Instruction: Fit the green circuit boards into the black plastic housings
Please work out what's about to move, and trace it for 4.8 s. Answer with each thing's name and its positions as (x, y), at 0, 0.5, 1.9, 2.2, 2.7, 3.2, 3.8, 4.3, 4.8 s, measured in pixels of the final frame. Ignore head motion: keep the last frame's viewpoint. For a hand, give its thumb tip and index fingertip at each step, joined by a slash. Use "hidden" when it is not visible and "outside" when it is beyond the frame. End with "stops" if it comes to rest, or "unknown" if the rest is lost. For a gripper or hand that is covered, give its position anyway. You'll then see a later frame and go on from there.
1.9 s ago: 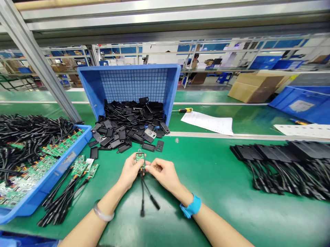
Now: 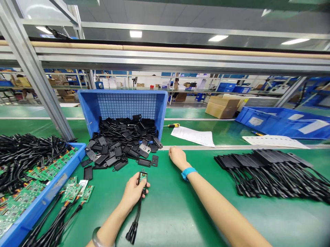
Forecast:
green circuit board with cables in black housing: (143, 178) (142, 175) (147, 176) (169, 168) (180, 168) stops
black plastic housing cover: (155, 161) (156, 162) (148, 176) (169, 168) (180, 168) stops
green circuit board with cables: (87, 193) (87, 193) (87, 193) (87, 193) (100, 191) (148, 174) (144, 175) (142, 174) (139, 177)
black plastic housing base: hidden hidden hidden hidden hidden (121, 163) (139, 173) stops
left hand: (149, 179)/(146, 179) (151, 183)/(146, 173) (157, 194)/(146, 167) (139, 186)/(141, 168) (88, 214)/(97, 203) (123, 171)/(124, 169) (144, 179)/(137, 162) (144, 176)/(141, 165) (143, 172)/(141, 166)
right hand: (168, 152)/(167, 154) (158, 159)/(156, 160) (147, 179)/(147, 164) (172, 172)/(168, 162) (142, 199)/(137, 192) (151, 178)/(152, 179) (151, 177)/(151, 177) (152, 178)/(147, 174) (150, 184)/(141, 180)

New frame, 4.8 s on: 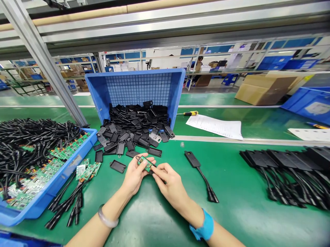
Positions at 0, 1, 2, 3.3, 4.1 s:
green circuit board with cables: (145, 164) (148, 165) (151, 172) (147, 167) (147, 167)
black plastic housing base: (144, 163) (145, 165) (145, 179) (146, 166) (146, 166)
left hand: (148, 160)/(147, 154) (151, 162)/(150, 156) (149, 172)/(151, 164) (151, 162)/(149, 158) (148, 161)/(146, 159)
right hand: (155, 173)/(147, 168) (155, 171)/(152, 172) (157, 177)/(149, 174) (155, 176)/(151, 168) (152, 170)/(154, 180)

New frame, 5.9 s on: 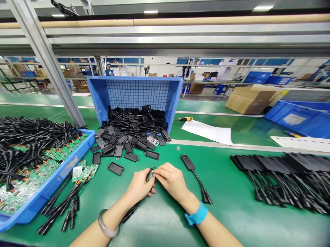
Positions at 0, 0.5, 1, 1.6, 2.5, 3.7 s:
green circuit board with cables: (150, 176) (151, 176) (146, 170) (145, 164) (151, 167) hidden
black plastic housing base: (150, 176) (150, 176) (146, 170) (145, 164) (150, 167) (155, 174)
black plastic housing cover: (166, 135) (166, 135) (166, 135) (164, 133) (159, 168) (156, 173)
left hand: (155, 177)/(156, 179) (155, 178)/(157, 179) (154, 167)/(150, 168) (153, 168)/(143, 160) (161, 180)/(156, 166) (162, 183)/(162, 173)
right hand: (155, 173)/(153, 174) (156, 171)/(154, 175) (178, 148)/(177, 150) (165, 137)/(165, 135) (163, 162)/(161, 160) (160, 163)/(159, 170)

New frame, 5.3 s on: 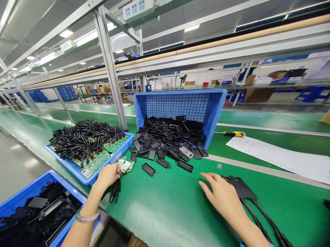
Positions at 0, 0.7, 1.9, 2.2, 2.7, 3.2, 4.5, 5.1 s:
green circuit board with cables: (127, 167) (180, 174) (180, 173) (177, 174) (176, 175) (176, 175) (182, 182) (181, 182)
black plastic housing base: (148, 169) (152, 171) (176, 173) (174, 175) (174, 175) (174, 176) (179, 184) (179, 183)
left hand: (117, 175)/(119, 172) (149, 172)/(158, 167) (181, 171)/(180, 166) (180, 170)/(177, 168) (180, 170)/(176, 167) (179, 170)/(175, 168) (186, 190)/(189, 191) (188, 188)/(187, 190)
right hand: (203, 181)/(201, 175) (182, 184)/(179, 180) (189, 181)/(190, 185) (185, 180)/(187, 186) (182, 185)/(183, 195) (182, 184)/(184, 194) (185, 182)/(183, 185) (185, 182)/(185, 187)

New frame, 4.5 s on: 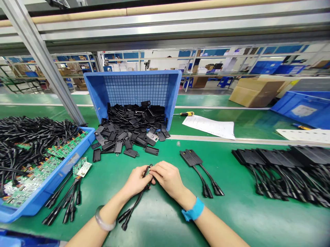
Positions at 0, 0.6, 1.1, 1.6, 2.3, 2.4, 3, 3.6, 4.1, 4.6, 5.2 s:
green circuit board with cables: (148, 171) (148, 170) (144, 164) (144, 161) (146, 160) (146, 159) hidden hidden hidden hidden hidden
black plastic housing base: (147, 171) (147, 170) (145, 164) (145, 161) (146, 161) (146, 160) (150, 163) (148, 162) (149, 163) (152, 163) (154, 168)
black plastic housing cover: hidden hidden (165, 132) (158, 136) (153, 159) (152, 159) (150, 162) (149, 162) (150, 163) (152, 163) (154, 167)
left hand: (153, 176)/(155, 176) (154, 174)/(154, 175) (153, 168)/(150, 161) (153, 169)/(149, 160) (156, 174)/(153, 162) (157, 176)/(154, 162) (159, 175)/(156, 163) (157, 170)/(154, 162) (156, 170)/(155, 166) (160, 171)/(159, 165) (160, 176)/(160, 167)
right hand: (151, 170)/(149, 172) (151, 170)/(152, 174) (171, 138)/(174, 136) (158, 137)/(160, 135) (153, 157)/(154, 149) (153, 158)/(153, 153) (154, 157)/(154, 154) (153, 157)/(157, 158) (155, 154)/(151, 158) (153, 158)/(150, 151) (152, 160)/(149, 159)

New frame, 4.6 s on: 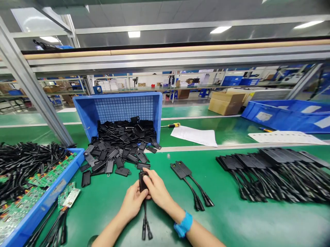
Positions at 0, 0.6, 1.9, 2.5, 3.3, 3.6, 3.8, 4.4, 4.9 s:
black plastic housing base: (143, 182) (146, 187) (179, 174) stops
black plastic housing cover: (143, 181) (146, 186) (179, 174) stops
green circuit board with cables: (71, 197) (71, 197) (140, 176) (141, 172) (135, 183) stops
black plastic housing base: (123, 172) (123, 172) (123, 172) (133, 177) (132, 181) (131, 183) stops
left hand: (152, 190)/(151, 182) (152, 195)/(151, 185) (116, 188)/(121, 185) (130, 174)/(130, 166) (133, 179)/(134, 174) (132, 177)/(133, 176) (132, 178)/(132, 175) (132, 178)/(131, 177) (132, 180)/(130, 178)
right hand: (144, 176)/(141, 169) (143, 179)/(140, 177) (138, 187)/(132, 185) (145, 181)/(145, 177) (140, 189)/(138, 189) (138, 192)/(142, 193) (138, 192)/(143, 201) (138, 191)/(141, 199) (138, 190)/(144, 199)

